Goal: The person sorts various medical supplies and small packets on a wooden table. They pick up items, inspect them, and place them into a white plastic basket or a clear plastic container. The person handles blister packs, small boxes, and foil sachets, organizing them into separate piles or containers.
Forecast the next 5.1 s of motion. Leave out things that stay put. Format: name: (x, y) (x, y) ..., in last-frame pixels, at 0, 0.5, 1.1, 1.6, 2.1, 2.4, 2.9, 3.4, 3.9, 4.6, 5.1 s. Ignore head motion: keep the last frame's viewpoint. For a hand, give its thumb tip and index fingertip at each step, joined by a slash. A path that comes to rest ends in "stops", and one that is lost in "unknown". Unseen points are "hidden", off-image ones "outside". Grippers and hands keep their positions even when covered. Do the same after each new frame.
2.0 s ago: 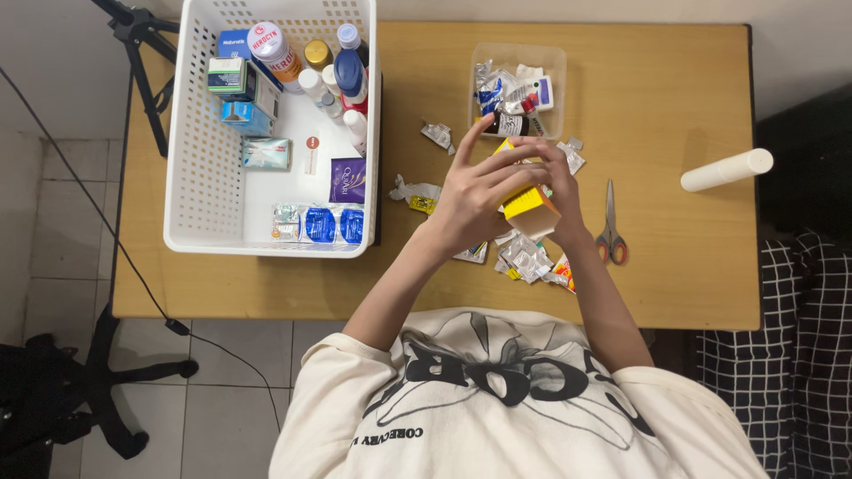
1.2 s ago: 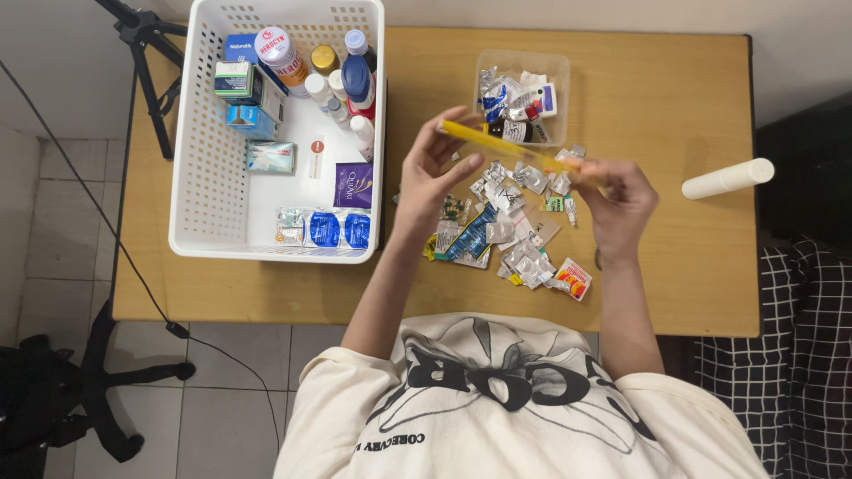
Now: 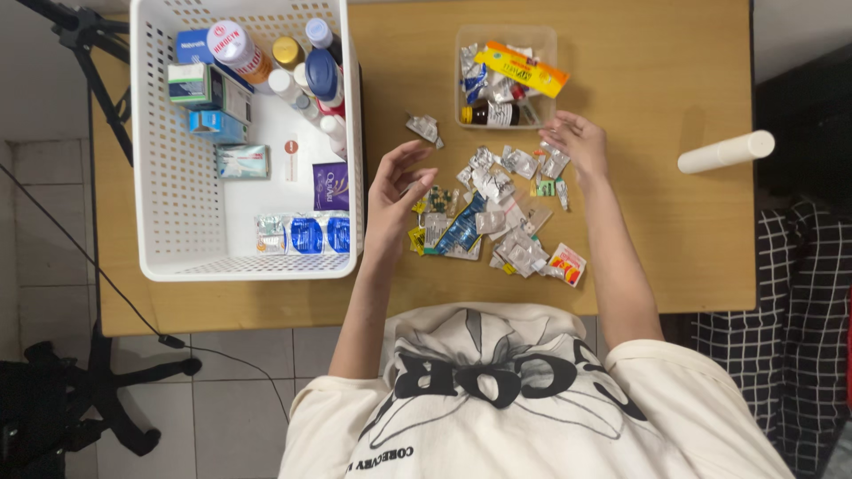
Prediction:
clear plastic container: (506, 77) (506, 77) (506, 77) (506, 77) (506, 77) (506, 77) (505, 106) (501, 122) stops
small silver foil pack: (519, 162) (520, 169) (559, 214) (552, 207) (510, 97) hidden hidden hidden hidden hidden hidden
silver foil strip with yellow band: (491, 182) (491, 182) (491, 182) (491, 182) (491, 182) (491, 182) (491, 182) (491, 182) (491, 182) (482, 208) (504, 167)
left hand: (431, 179)/(417, 145) (449, 191)/(443, 166) (502, 188)/(518, 170) (484, 183)/(486, 171) (448, 175)/(447, 156) (459, 173)/(466, 134) (455, 190)/(474, 155) (458, 200)/(474, 167) (471, 221)/(487, 195) (457, 210)/(460, 187) (478, 201)/(461, 163)
right hand: (561, 126)/(559, 116) (515, 180)/(527, 163) (532, 192)/(540, 185) (551, 177)/(561, 173) (516, 109)/(521, 104) (509, 125)/(512, 118) (519, 173)/(513, 157) (533, 180)/(532, 168) (498, 220)/(509, 189) (485, 234)/(484, 203) (516, 172)/(522, 186)

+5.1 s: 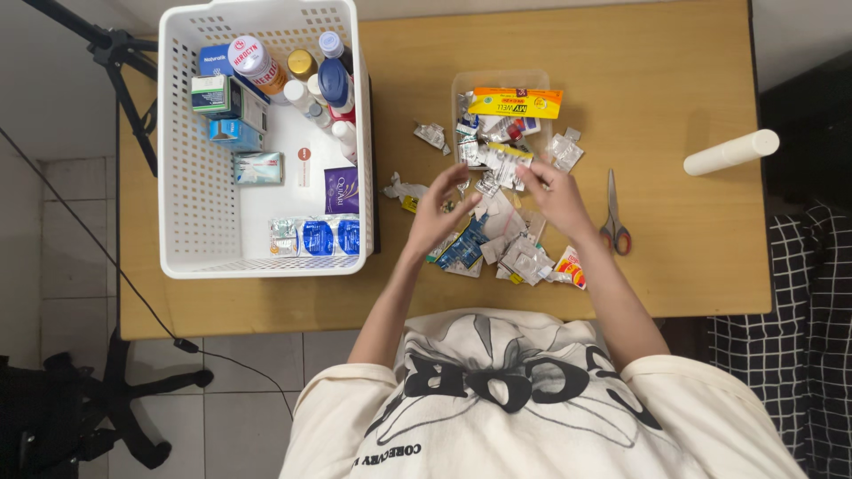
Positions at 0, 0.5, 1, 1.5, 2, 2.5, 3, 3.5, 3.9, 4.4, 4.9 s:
silver foil strip with yellow band: (505, 164) (510, 162) (510, 160) (505, 154) (497, 134) (497, 138) (497, 138) (497, 138) (497, 138) (497, 138) hidden
crumpled silver blister strip: hidden (484, 184) (484, 184) (484, 184) (484, 184) (488, 193) (498, 179) (529, 133) (522, 139) (522, 139) hidden
red and silver pill strip: (564, 150) (564, 150) (564, 150) (564, 150) (564, 150) (564, 150) (564, 150) (564, 150) (564, 150) (582, 141) (595, 77)
left hand: (480, 200)/(464, 163) (484, 152)/(485, 140) (478, 150)/(479, 140) (486, 154)/(482, 130) (433, 181)/(429, 164) (449, 183)/(445, 166) (483, 178)/(484, 173) (447, 169)/(448, 148) (450, 181)/(451, 169) (472, 180)/(474, 167) (524, 169)/(523, 144)
right hand: (519, 172)/(526, 186) (550, 158)/(541, 183) (553, 168)/(536, 185) (526, 155)/(529, 146) (510, 151)/(512, 144) (507, 191)/(513, 189) (529, 177)/(528, 172) (552, 138)/(551, 132) (579, 151)/(597, 135) (572, 158)/(581, 146) (549, 166)/(549, 151)

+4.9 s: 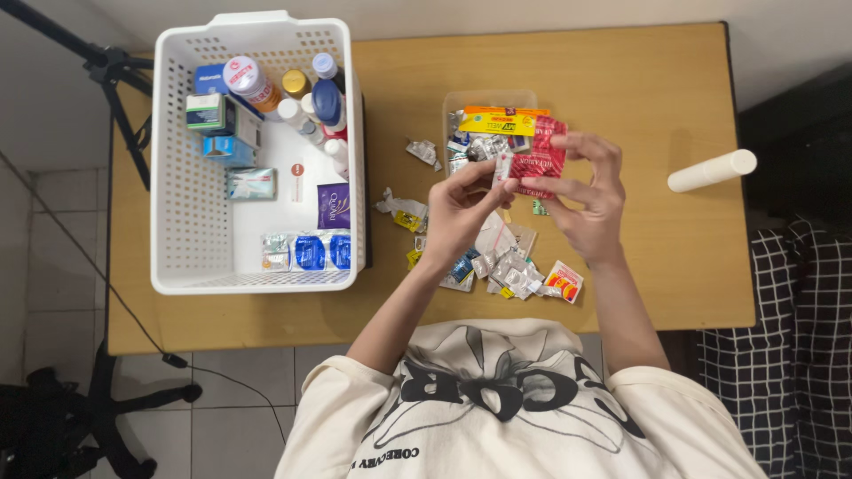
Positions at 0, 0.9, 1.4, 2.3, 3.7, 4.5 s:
red and silver pill strip: (537, 158) (418, 258) (411, 281) (390, 271) (434, 243) (408, 277)
left hand: (510, 186)/(509, 162) (461, 176)/(464, 163) (466, 184)/(475, 180) (476, 150)/(479, 145) (524, 199)/(529, 166) (474, 135)/(482, 128)
right hand: (533, 184)/(533, 170) (552, 106)/(550, 120) (560, 86)/(562, 102) (548, 128)/(551, 129) (548, 134)/(510, 109) (523, 185)/(535, 133)

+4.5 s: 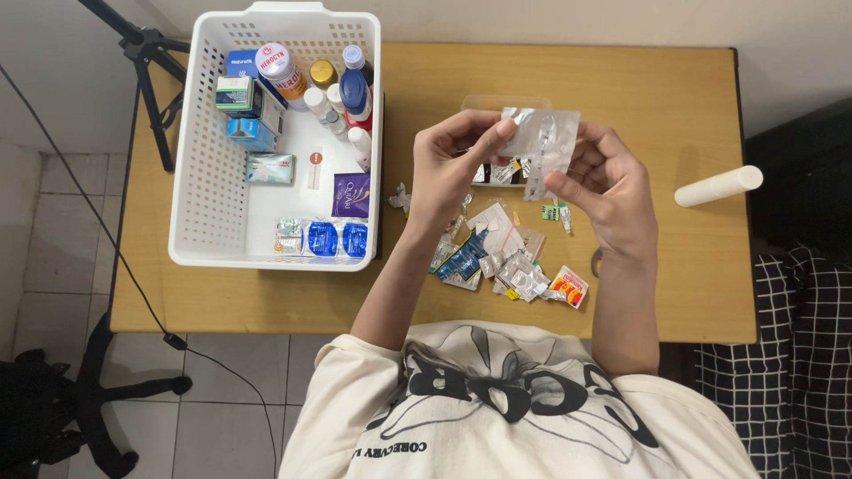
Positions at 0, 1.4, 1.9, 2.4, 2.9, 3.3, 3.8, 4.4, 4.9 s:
red and silver pill strip: (543, 145) (589, 141) (556, 155) (388, 158) (312, 166) (301, 203) (299, 224) (294, 207) (304, 231)
left hand: (509, 125)/(515, 120) (518, 158)/(521, 135) (511, 182)/(516, 146) (400, 153)/(395, 110) (333, 159)/(313, 137) (247, 149)/(232, 131) (239, 150)/(229, 133) (248, 150)/(241, 135) (253, 150)/(247, 136)
right hand: (549, 178)/(564, 130) (626, 151)/(611, 158) (590, 160)/(580, 167) (429, 191)/(427, 181) (350, 176)/(351, 147) (335, 197)/(325, 187) (328, 219)/(323, 206) (322, 208)/(322, 198) (333, 223)/(328, 217)

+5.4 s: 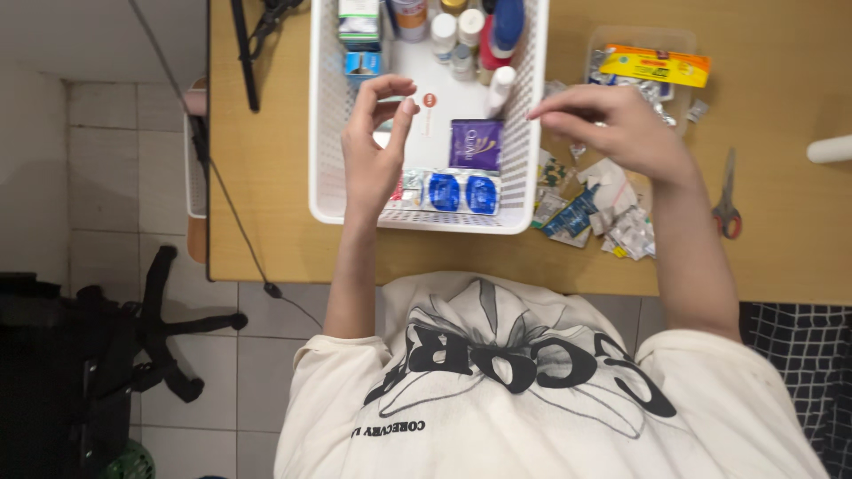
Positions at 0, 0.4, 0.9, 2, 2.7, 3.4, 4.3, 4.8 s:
green pill blister with torn wrapper: (552, 170) (552, 170) (576, 157) outside outside (653, 108) (628, 78) (628, 78)
torn silver foil wrapper: (561, 101) (561, 101) (561, 101) (561, 101) (561, 101) (561, 101) (528, 97) (694, 121)
left hand: (411, 103)/(406, 86) (496, 119)/(493, 100) (520, 129)/(515, 110) (611, 99)/(607, 88) (600, 133)/(616, 139) (577, 135)/(589, 120) (514, 129)/(516, 104) (606, 152)/(597, 117)
right hand: (548, 124)/(536, 114) (567, 176)/(566, 158) (547, 182)/(556, 172) (743, 106)/(758, 93) (780, 132)/(792, 142) (688, 99)/(686, 93) (524, 108)/(520, 100) (648, 136)/(651, 122)

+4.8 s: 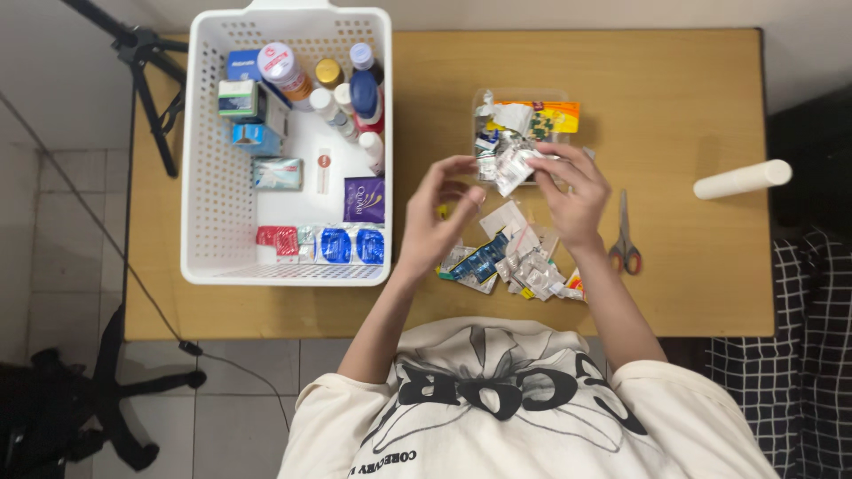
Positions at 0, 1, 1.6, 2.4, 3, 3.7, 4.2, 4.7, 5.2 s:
torn silver foil wrapper: (515, 166) (559, 197) (606, 217) (575, 193) (562, 146) (555, 151) stops
narrow silver foil scrap: (589, 210) (589, 210) (589, 210) (589, 210) (589, 210) (589, 210) (582, 229) (590, 214) (524, 144)
left hand: (483, 192)/(472, 161) (510, 171)/(531, 141) (540, 219)/(548, 212) (532, 189)/(536, 181) (468, 182)/(454, 156) (471, 194)/(462, 172) (473, 202)/(467, 181) (547, 210)/(539, 201) (497, 147)/(495, 142)
right hand: (538, 171)/(534, 159) (580, 189)/(583, 178) (602, 197)/(603, 218) (581, 181)/(592, 183) (576, 153)/(578, 143) (577, 202)/(592, 193) (560, 217)/(568, 216) (567, 208)/(566, 195) (592, 188)/(593, 183)

